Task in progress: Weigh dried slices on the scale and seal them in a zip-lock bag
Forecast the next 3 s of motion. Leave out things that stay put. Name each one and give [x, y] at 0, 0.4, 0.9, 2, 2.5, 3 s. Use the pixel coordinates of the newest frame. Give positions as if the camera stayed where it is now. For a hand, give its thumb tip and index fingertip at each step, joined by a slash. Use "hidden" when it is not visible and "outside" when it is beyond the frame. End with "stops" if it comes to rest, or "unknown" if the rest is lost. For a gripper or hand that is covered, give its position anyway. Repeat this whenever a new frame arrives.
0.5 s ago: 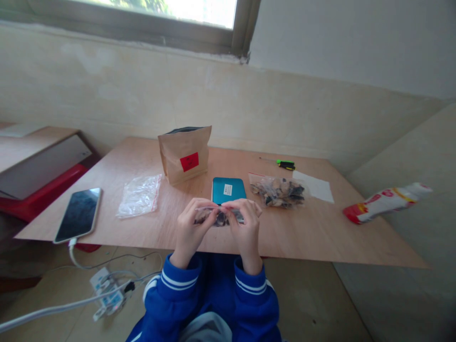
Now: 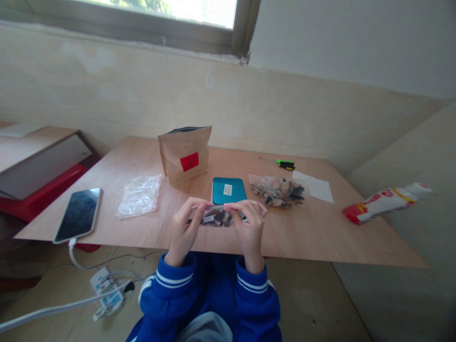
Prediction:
clear zip-lock bag of dried slices: [218, 216] [214, 217] [211, 217] [301, 170] [286, 176] [271, 182]
left hand: [203, 206]/[210, 208] [192, 203]/[202, 207] [178, 199]/[189, 210] [179, 194]/[195, 198] [165, 194]/[181, 201] [177, 142]/[175, 125]
right hand: [229, 205]/[226, 210] [234, 206]/[228, 214] [237, 208]/[231, 211] [314, 168]/[316, 168] unknown

